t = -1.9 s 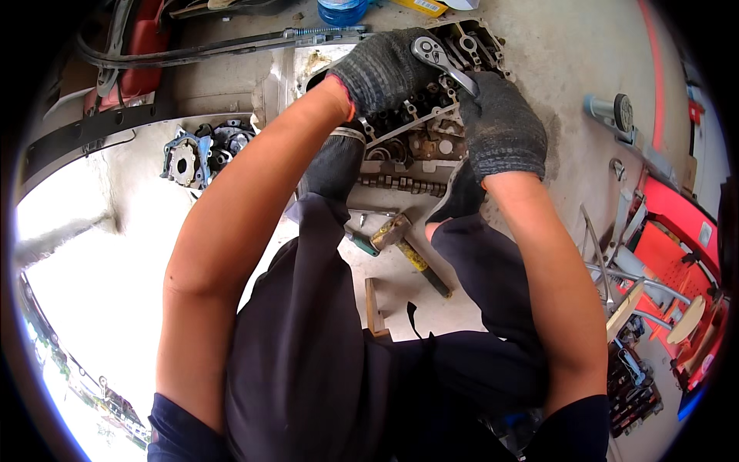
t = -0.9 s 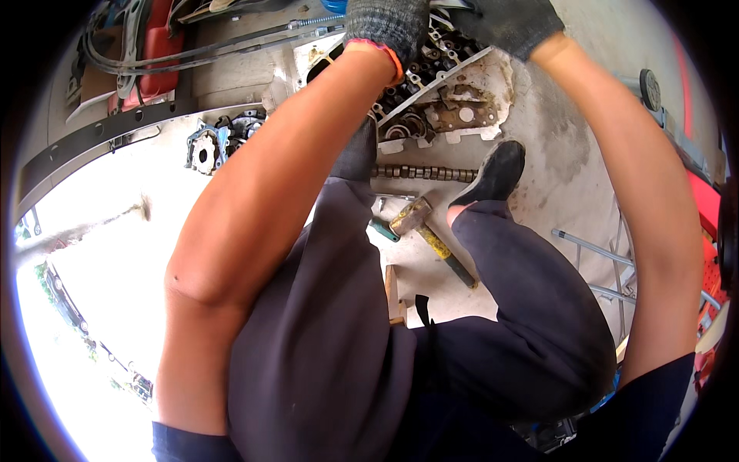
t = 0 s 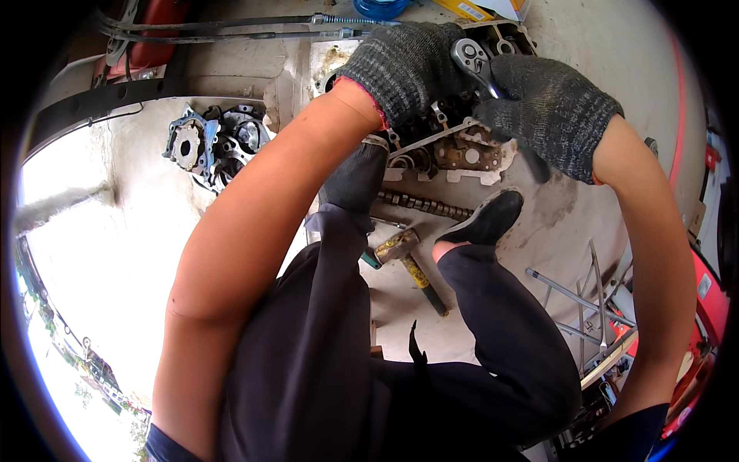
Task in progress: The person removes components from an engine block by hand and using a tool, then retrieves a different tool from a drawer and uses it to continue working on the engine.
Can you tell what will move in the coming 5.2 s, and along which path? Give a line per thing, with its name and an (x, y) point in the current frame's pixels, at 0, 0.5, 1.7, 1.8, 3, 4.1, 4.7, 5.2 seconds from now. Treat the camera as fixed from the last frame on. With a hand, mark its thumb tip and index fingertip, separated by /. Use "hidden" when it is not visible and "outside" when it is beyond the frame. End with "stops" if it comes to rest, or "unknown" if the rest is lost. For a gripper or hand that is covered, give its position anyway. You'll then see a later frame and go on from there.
chrome ratchet wrench with green grip: (501, 102) (508, 102) (423, 241) stops
left hand: (465, 73)/(458, 51) (465, 69)/(464, 46) (444, 79)/(439, 59) (429, 74)/(427, 59) (456, 96)/(450, 86) (401, 104)/(405, 53) (439, 74)/(443, 55) (407, 55)/(411, 42)
right hand: (500, 86)/(494, 62) (469, 47)/(471, 88) (458, 51)/(459, 24) (435, 60)/(423, 39) (464, 62)/(455, 50) (440, 38)/(458, 31) (442, 74)/(439, 48) (439, 59)/(441, 43)

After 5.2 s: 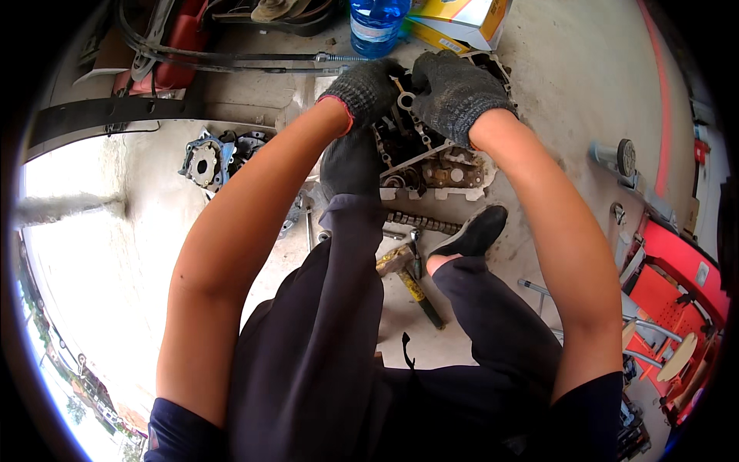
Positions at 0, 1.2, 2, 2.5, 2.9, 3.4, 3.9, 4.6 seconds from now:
long socket bit: hidden (462, 107) (461, 140) (464, 130) (486, 90) (473, 93) hidden hidden
left hand: (396, 89)/(399, 77) (396, 119)/(389, 100) (220, 10)/(214, 10) (331, 90)/(336, 79) (404, 151)/(409, 137) (395, 157)/(401, 145) (413, 148)/(419, 132) (496, 83)/(489, 71)
right hand: (419, 91)/(421, 77) (498, 120)/(505, 107) (494, 156)/(496, 148) (508, 153)/(509, 137) (501, 90)/(512, 84) (494, 82)/(506, 80) (486, 82)/(478, 73) (448, 210)/(447, 203)

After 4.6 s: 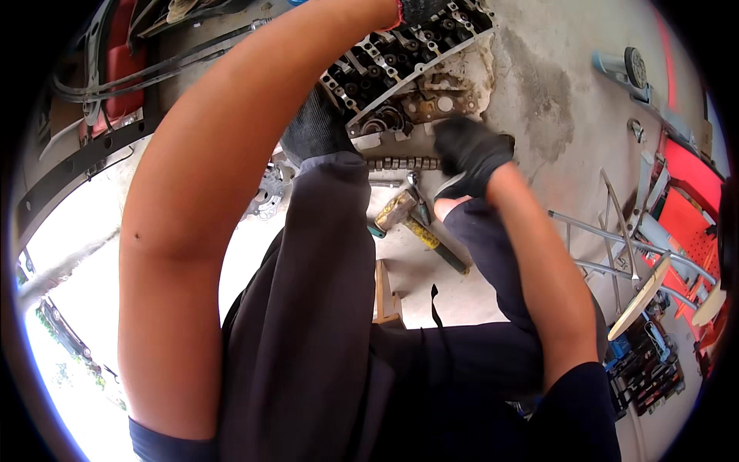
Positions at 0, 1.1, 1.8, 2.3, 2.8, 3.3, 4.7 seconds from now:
chrome ratchet wrench with green grip: (420, 199) outside outside outside hidden hidden outside
right hand: (440, 144)/(439, 136) outside (477, 8)/outside outside outside outside outside

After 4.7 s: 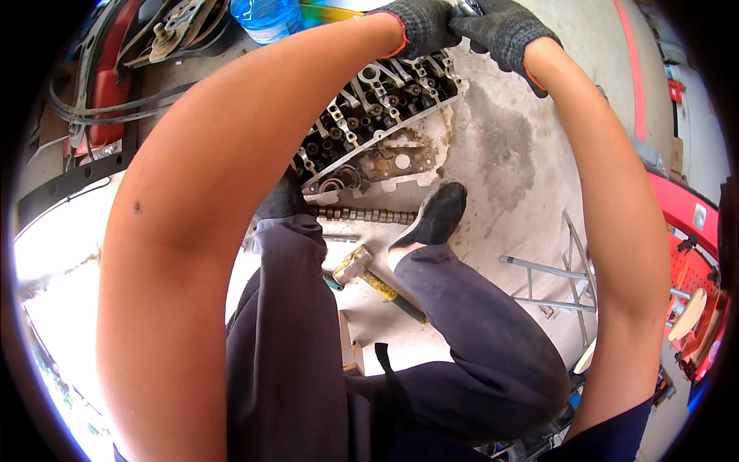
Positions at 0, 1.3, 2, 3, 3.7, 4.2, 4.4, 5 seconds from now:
chrome ratchet wrench with green grip: (477, 12) (495, 34) (500, 16) (526, 33) (504, 51) (516, 35) (514, 38) (507, 54)
left hand: (462, 39)/(452, 36) (462, 11)/(465, 9) (471, 35)/(480, 24) (496, 30)/(507, 18) (490, 34)/(501, 18) (496, 31)/(494, 21) (494, 38)/(495, 24) (498, 65)/(484, 49)
right hand: (455, 26)/(469, 30) (477, 34)/(493, 28) (504, 26)/(496, 16) (544, 43)/(534, 33) (515, 55)/(517, 51) (506, 13)/(509, 5) (506, 22)/(508, 15) (494, 57)/(499, 61)

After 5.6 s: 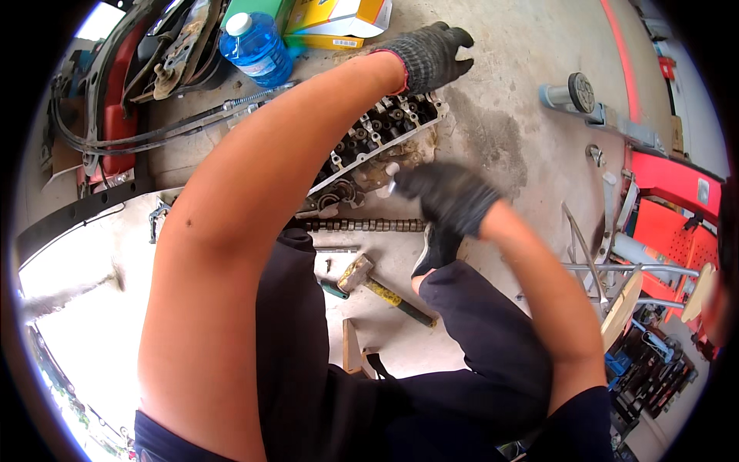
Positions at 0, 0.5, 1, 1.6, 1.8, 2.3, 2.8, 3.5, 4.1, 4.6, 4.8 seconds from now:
chrome ratchet wrench with green grip: (416, 187) (392, 241) stops
left hand: (469, 62)/(463, 41) (453, 66)/(449, 52) (309, 177)/(309, 165) (322, 181)/(315, 164) (320, 178)/(314, 161) (323, 184)/(313, 161) (310, 174)/(309, 166) (309, 173)/(310, 162) (315, 177)/(315, 156) (309, 174)/(311, 160) (310, 173)/(313, 160)
right hand: (410, 176)/(412, 184) (454, 40)/(469, 39) (442, 47)/(457, 41) (435, 39)/(456, 40) (444, 34)/(458, 42) (435, 44)/(441, 36) (447, 41)/(449, 39) (436, 41)/(440, 37) (458, 46)/(465, 41) (448, 39)/(463, 38) (444, 47)/(450, 41)

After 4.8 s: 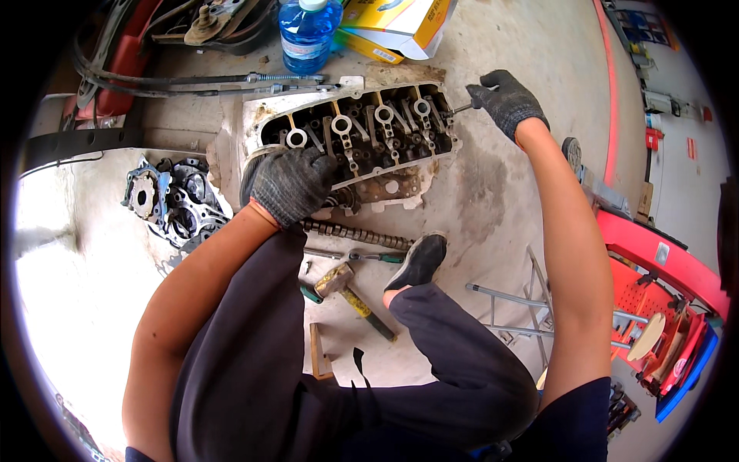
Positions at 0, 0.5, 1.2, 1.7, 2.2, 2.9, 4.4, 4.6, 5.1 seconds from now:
long socket bit: (464, 107) (477, 100) outside hidden hidden hidden hidden outside outside
left hand: (326, 178)/(331, 166) (326, 179)/(332, 166) (340, 202)/(342, 173) (344, 198)/(347, 175) (342, 194)/(346, 170) (339, 193)/(341, 178) stops
right hand: (477, 96)/(481, 90) (508, 99)/(501, 89) outside outside (200, 12)/(207, 9) (206, 4)/(207, 1) outside outside outside

